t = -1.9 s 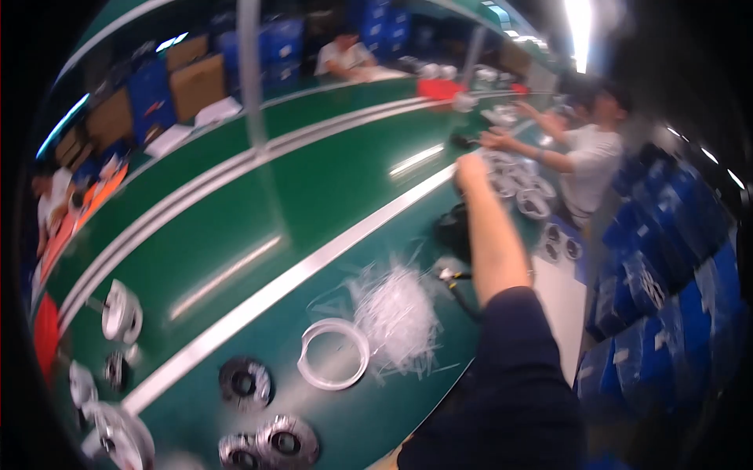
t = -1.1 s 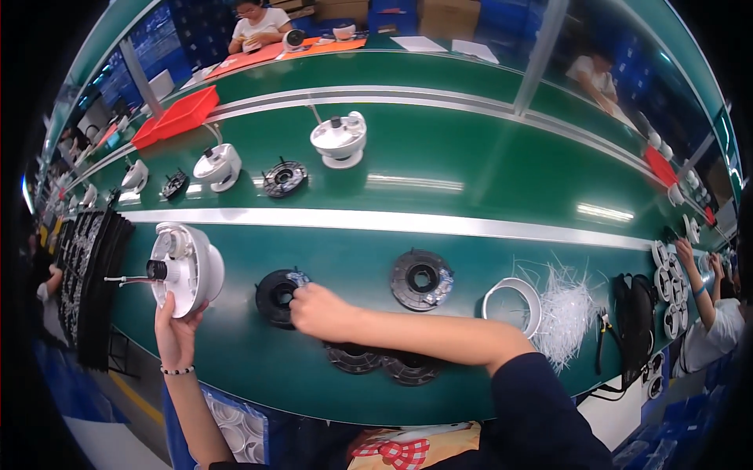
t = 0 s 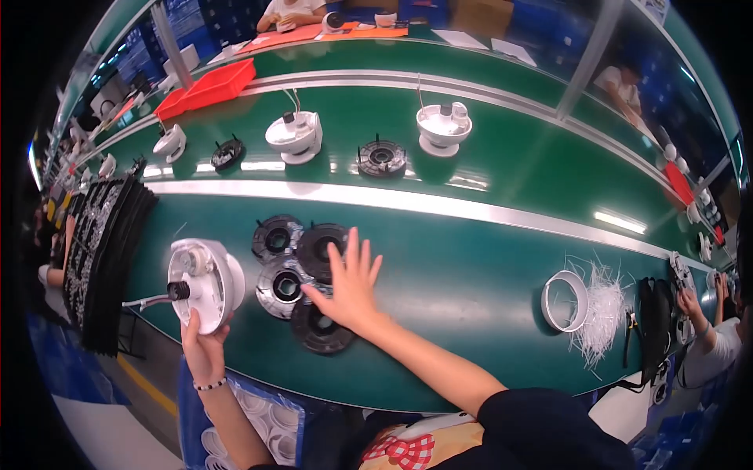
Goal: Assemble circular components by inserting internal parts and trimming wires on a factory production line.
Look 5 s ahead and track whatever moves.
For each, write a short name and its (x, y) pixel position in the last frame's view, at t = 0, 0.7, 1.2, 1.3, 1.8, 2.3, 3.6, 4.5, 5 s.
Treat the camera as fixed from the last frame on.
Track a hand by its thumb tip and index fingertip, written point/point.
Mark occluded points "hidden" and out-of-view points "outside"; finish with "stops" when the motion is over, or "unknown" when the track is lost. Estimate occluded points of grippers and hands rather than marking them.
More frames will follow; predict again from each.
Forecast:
white round camera housing: (205, 284) (322, 263) (388, 270) (344, 277) (325, 202) (454, 263) (305, 221) stops
black disc with circuit board: (326, 250) (260, 218) stops
black disc with circuit board: (285, 287) (216, 263) stops
black disc with circuit board: (322, 324) (290, 315) (250, 300) stops
black disc with circuit board: hidden (649, 232) (617, 215) (585, 193) (296, 279) (177, 256) stops
black and yellow wire cutters: (631, 329) (631, 329) (631, 329) (631, 329) (631, 329) (631, 329) (406, 234) (445, 215) (563, 416)
left hand: (188, 311)/(193, 297) (284, 270)/(294, 257) (343, 290)/(343, 275) (307, 299)/(311, 283) (275, 218)/(292, 215) (402, 270)/(404, 260) (346, 232)/(342, 235) (241, 193)/(245, 187) (271, 228)/(257, 179)
right hand: (307, 290)/(335, 244) (546, 259)/(554, 240) (609, 229)/(613, 223) (582, 218)/(582, 205) (307, 329)/(287, 301) (606, 369)/(633, 339) (454, 227)/(411, 200) (469, 226)/(429, 157) (543, 446)/(592, 367)

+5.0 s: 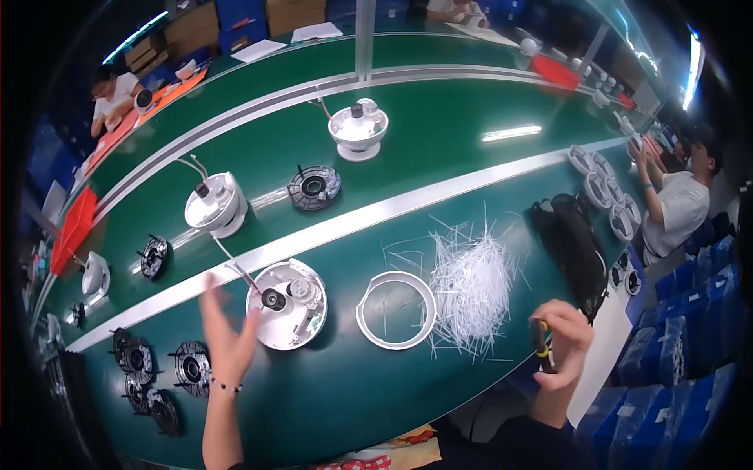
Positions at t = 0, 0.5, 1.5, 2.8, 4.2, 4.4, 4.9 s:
white round camera housing: (287, 304) (404, 146) (472, 122) stops
white round camera housing: (358, 129) (358, 129) (358, 129) (293, 318) (263, 322) (267, 321) (149, 224)
black disc with circuit board: (314, 187) (314, 187) (193, 318) (180, 330) stops
black and yellow wire cutters: (541, 343) (471, 369) (471, 335) (303, 256) (593, 280) (548, 280) (457, 294)
left hand: (246, 306)/(212, 271) (392, 156)/(398, 150) (217, 343)/(200, 317) (269, 318)/(245, 285) (244, 318)/(202, 277) (248, 336)/(233, 308) (141, 238)/(150, 235)
right hand: (534, 374)/(544, 314) (483, 393)/(471, 346) (480, 367)/(461, 314) (369, 265)/(316, 226) (573, 319)/(589, 248) (538, 325)/(556, 254) (474, 336)/(477, 274)

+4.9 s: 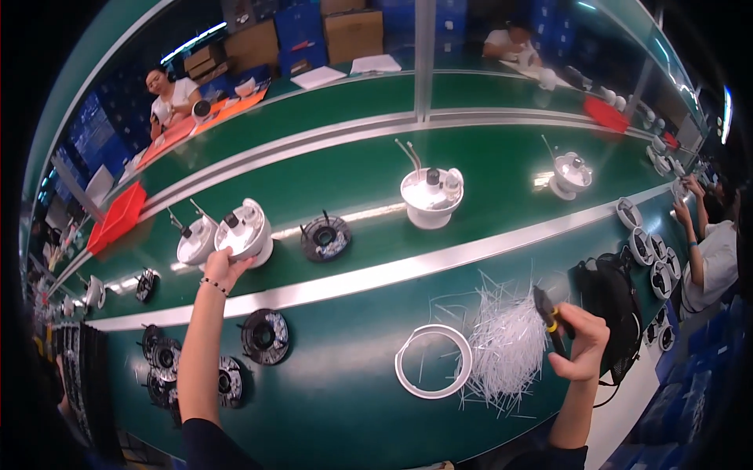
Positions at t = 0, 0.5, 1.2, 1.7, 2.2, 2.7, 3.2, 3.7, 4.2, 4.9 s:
white round camera housing: (432, 196) (442, 193) (303, 356) (290, 359) (290, 359) (290, 359) (257, 351) (406, 210) (339, 224) (339, 224)
black disc with circuit board: (325, 237) (325, 237) (325, 237) (325, 237) (325, 237) (325, 237) (325, 237) (325, 237) (331, 242) (343, 268)
black and yellow wire cutters: (549, 320) (526, 353) (367, 330) (311, 323) (293, 325) (374, 323) (366, 414) (324, 394) (323, 399) (343, 374)
left hand: (231, 244)/(238, 243) (434, 201)/(427, 206) (296, 372)/(298, 350) (273, 343)/(262, 342) (260, 326)/(249, 325) (261, 348)/(256, 328) (231, 340)/(239, 326) (396, 194)/(391, 191) (347, 260)/(346, 228) (345, 249)/(325, 237)
right hand: (555, 358)/(562, 306) (527, 386)/(538, 336) (409, 360)/(385, 313) (351, 340)/(315, 301) (332, 338)/(298, 306) (378, 416)/(366, 283) (370, 451)/(364, 397) (339, 429)/(330, 383) (329, 433)/(320, 385) (340, 414)/(349, 365)

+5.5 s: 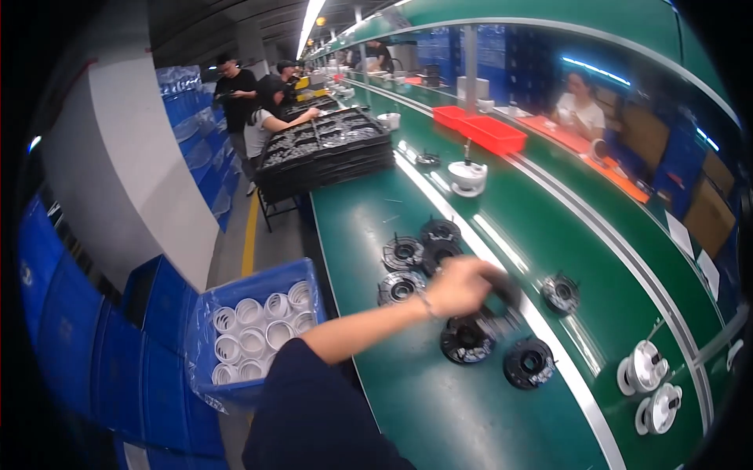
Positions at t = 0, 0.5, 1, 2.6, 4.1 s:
white round camera housing: (467, 176) (467, 176) (467, 176) (467, 176) (498, 413)
black disc with circuit board: (499, 301) (357, 228) (356, 215) stops
black disc with circuit board: (560, 294) (560, 294) (560, 294) (409, 218) (390, 196)
black and yellow wire cutters: outside outside outside hidden (561, 427)
left hand: (481, 286)/(490, 274) (350, 222)/(344, 225) (551, 281)/(545, 263) (407, 210)/(402, 215) (502, 397)/(517, 390)

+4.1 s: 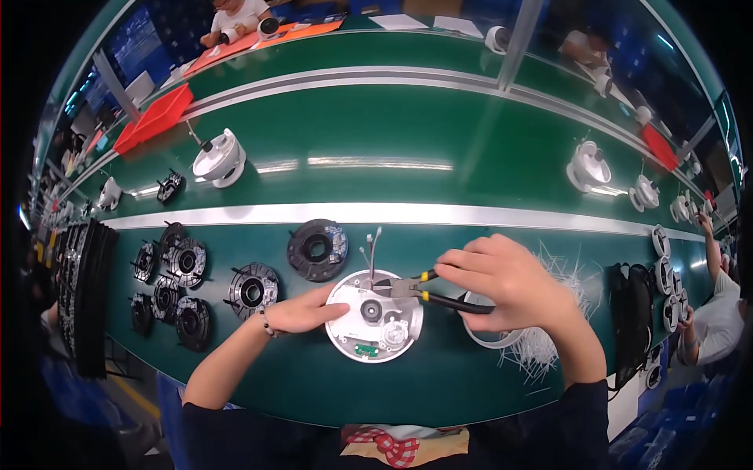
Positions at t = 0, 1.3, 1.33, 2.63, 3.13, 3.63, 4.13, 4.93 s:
white round camera housing: (374, 315) (451, 149) stops
white round camera housing: (219, 159) (219, 159) (219, 159) (219, 159) (265, 155) (336, 324) (348, 326) (348, 326)
black and yellow wire cutters: (424, 287) (575, 355) (585, 362) (393, 392) (416, 401) (375, 315) (363, 302) (423, 317)
left hand: (351, 311)/(361, 285) (463, 293)/(488, 283) (472, 291)/(499, 282) (329, 132)/(338, 137) (266, 170)/(273, 162) (316, 352)/(316, 326) (311, 291)/(307, 268) (302, 251)/(305, 250)
right hand: (472, 310)/(447, 268) (550, 390)/(581, 329) (552, 396)/(587, 336) (406, 417)/(403, 377) (422, 416)/(423, 373) (421, 350)/(406, 304) (403, 335)/(387, 298) (460, 357)/(451, 319)

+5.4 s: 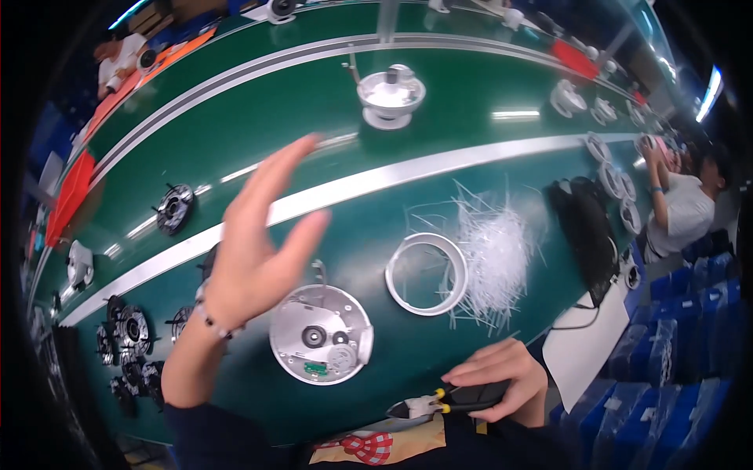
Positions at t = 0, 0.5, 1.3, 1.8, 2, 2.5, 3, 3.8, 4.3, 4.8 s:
white round camera housing: (321, 334) (318, 265) (332, 84) stops
black disc with circuit board: (175, 208) (175, 208) (188, 210) (152, 306) (144, 317) (144, 317) (144, 317) (144, 317) (144, 317) hidden
black and yellow wire cutters: (442, 401) (398, 402) (352, 400) (321, 395) stops
stack of white plastic rings: hidden hidden hidden hidden hidden (241, 469) (262, 437) (250, 435) (224, 430) (448, 182)
black bag: (584, 233) (584, 233) (584, 233) (584, 233) (584, 233) (584, 233) (584, 233) (584, 233) (584, 233) (566, 212)
left hand: (326, 237)/(330, 156) (274, 234)/(283, 223) (174, 210)/(172, 205) (139, 304)/(134, 282) (116, 308)/(105, 291) outside (265, 455)/(261, 451) (240, 354)/(228, 346) (188, 447)/(179, 469) (467, 167)/(486, 141)
right hand: (473, 408)/(454, 379) (440, 411)/(410, 381) (386, 409)/(361, 380) (362, 400)/(345, 372) (405, 316)/(407, 297) (365, 354)/(358, 342) (277, 467)/outside (307, 450)/(297, 449) (428, 381)/(430, 339) (584, 236)/(600, 225)

